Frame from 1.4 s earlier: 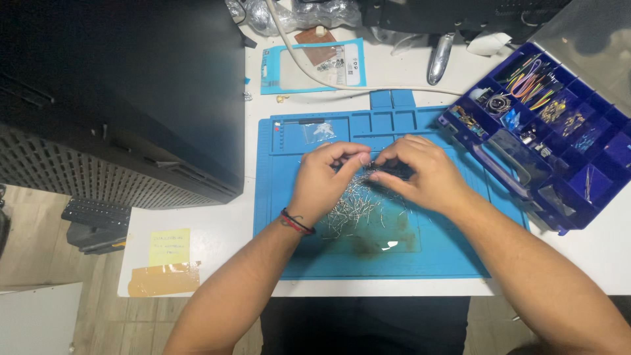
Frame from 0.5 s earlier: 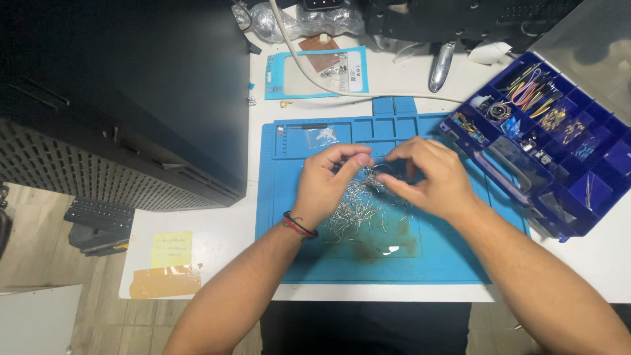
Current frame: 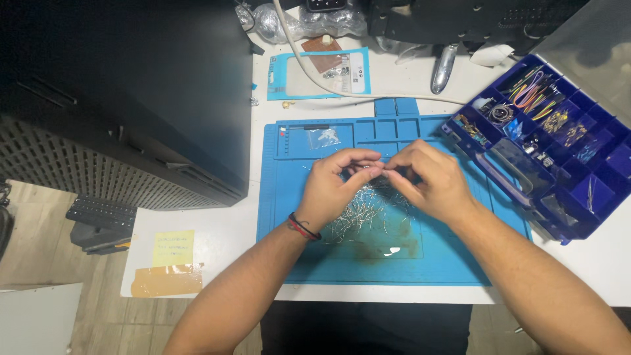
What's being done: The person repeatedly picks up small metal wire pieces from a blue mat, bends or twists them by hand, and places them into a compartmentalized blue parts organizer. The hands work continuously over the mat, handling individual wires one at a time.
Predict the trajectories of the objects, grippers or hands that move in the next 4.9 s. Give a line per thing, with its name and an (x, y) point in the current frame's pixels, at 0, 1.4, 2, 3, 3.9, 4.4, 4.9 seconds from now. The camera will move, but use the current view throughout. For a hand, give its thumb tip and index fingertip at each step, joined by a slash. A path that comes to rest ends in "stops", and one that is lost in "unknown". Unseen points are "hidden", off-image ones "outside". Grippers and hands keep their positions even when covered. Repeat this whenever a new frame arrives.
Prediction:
left hand: (379, 170)/(381, 156) (382, 178)/(383, 176) (379, 175)/(381, 177) (385, 176)/(386, 170) (381, 178)/(383, 174) (376, 174)/(379, 170) (385, 179)/(388, 175)
right hand: (384, 169)/(386, 167) (387, 174)/(393, 175) (386, 174)/(389, 175) (394, 161)/(394, 171) (390, 166)/(389, 171) (397, 165)/(395, 168) (391, 169)/(388, 170)

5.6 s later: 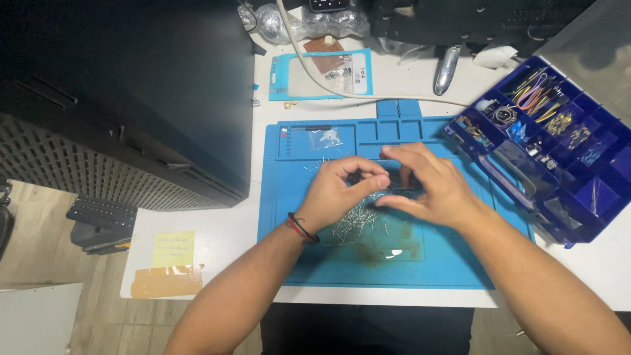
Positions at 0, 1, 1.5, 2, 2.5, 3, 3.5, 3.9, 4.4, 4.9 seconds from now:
left hand: (387, 182)/(387, 174) (363, 153)/(373, 164) (354, 149)/(366, 166) (335, 142)/(355, 159) (337, 143)/(356, 159) (376, 176)/(380, 161) (367, 160)/(372, 138) (282, 96)/(252, 69) (352, 162)/(353, 120) (381, 178)/(384, 179)
right hand: (380, 197)/(386, 151) (580, 137)/(612, 121) (501, 121)/(511, 92) (378, 195)/(381, 187) (379, 192)/(384, 189) (384, 175)/(387, 173) (388, 168)/(392, 169) (391, 167)/(398, 168) (395, 163)/(396, 163) (388, 176)/(387, 176)

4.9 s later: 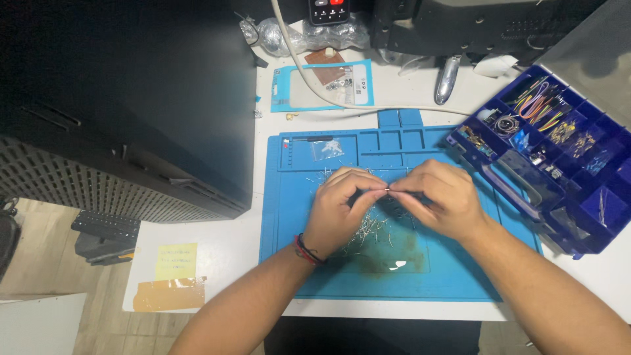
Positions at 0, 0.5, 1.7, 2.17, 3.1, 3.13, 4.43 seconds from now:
thin silver wire piece: (388, 188) (392, 195) (393, 194) (389, 186) (616, 134) (614, 137) hidden
left hand: (382, 190)/(385, 191) (385, 197)/(392, 195) (389, 196)/(393, 192) (383, 190)/(388, 188) (387, 192)/(386, 183) (386, 191)/(387, 184) (370, 186)/(380, 176)
right hand: (390, 188)/(389, 188) (395, 194)/(395, 194) (397, 187)/(399, 189) (392, 182)/(391, 181) outside outside (388, 208)/(392, 189)

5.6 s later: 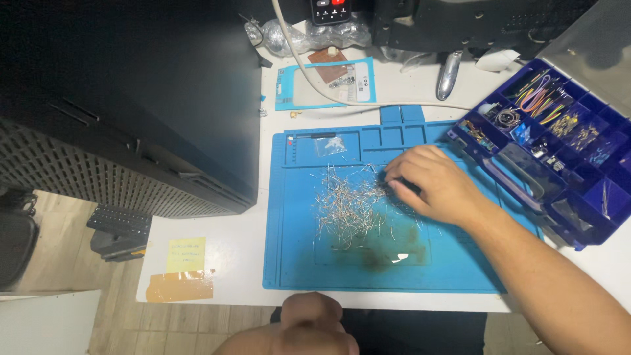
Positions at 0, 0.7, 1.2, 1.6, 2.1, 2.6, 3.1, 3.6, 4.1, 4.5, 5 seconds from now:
thin silver wire piece: hidden (386, 177) (383, 181) (388, 181) (387, 178) (387, 184) (384, 181) (387, 183) (390, 186) (388, 186) (391, 193)
left hand: (286, 314)/(286, 326) (386, 196)/(381, 170) (379, 185)/(380, 182) (384, 187)/(382, 179) (381, 181)/(379, 179) (382, 184)/(382, 183) (383, 184)/(381, 180) (382, 185)/(386, 184) (386, 189)/(390, 186) stops
right hand: (389, 185)/(390, 183) (392, 178)/(390, 176) (387, 179)/(389, 175) (391, 176)/(400, 175) (391, 174)/(398, 176) (389, 180)/(392, 183) (391, 181)/(393, 181) (392, 179)/(392, 183) (392, 182)/(394, 184) (390, 184)/(392, 184) (388, 191)/(395, 193)

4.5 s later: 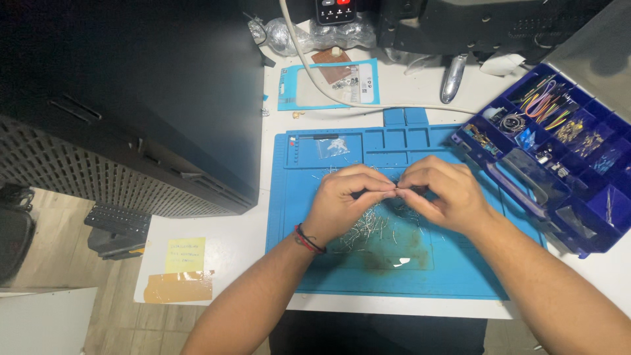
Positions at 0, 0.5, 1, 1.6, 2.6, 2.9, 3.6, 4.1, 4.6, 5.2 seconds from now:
left hand: (391, 192)/(395, 191) (392, 193)/(396, 192) (388, 189)/(391, 189) (387, 187)/(389, 182) (392, 190)/(395, 186) (393, 193)/(395, 188) (396, 193)/(394, 181) (393, 191)/(392, 181) (360, 184)/(365, 176) (362, 178)/(361, 179)
right hand: (397, 187)/(399, 187) (395, 193)/(402, 196) (399, 188)/(399, 188) (400, 180)/(401, 184) (397, 184)/(398, 183) (396, 187)/(397, 186) (511, 126)/(513, 116) (617, 120)/(627, 122) (396, 199)/(393, 183) (382, 201)/(388, 199)

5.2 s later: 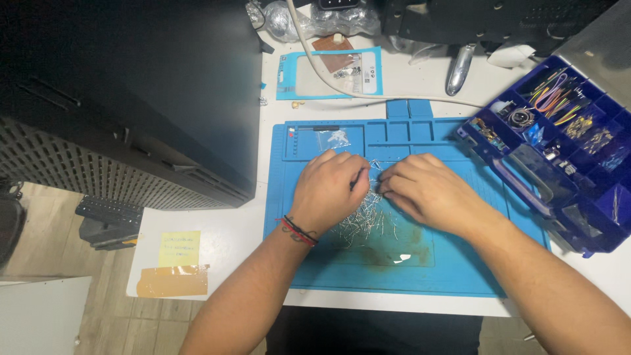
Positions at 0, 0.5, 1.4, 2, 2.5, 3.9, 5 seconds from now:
left hand: (365, 171)/(363, 171) (363, 171)/(368, 170) (387, 182)/(390, 179) (391, 180)/(395, 173) (393, 182)/(398, 179) (393, 184)/(398, 183) (391, 184)/(393, 182)
right hand: (385, 195)/(390, 193) (381, 195)/(385, 194) (397, 176)/(396, 171) (402, 175)/(408, 175) (399, 182)/(406, 182) (403, 182)/(405, 182) (402, 178)/(405, 177)

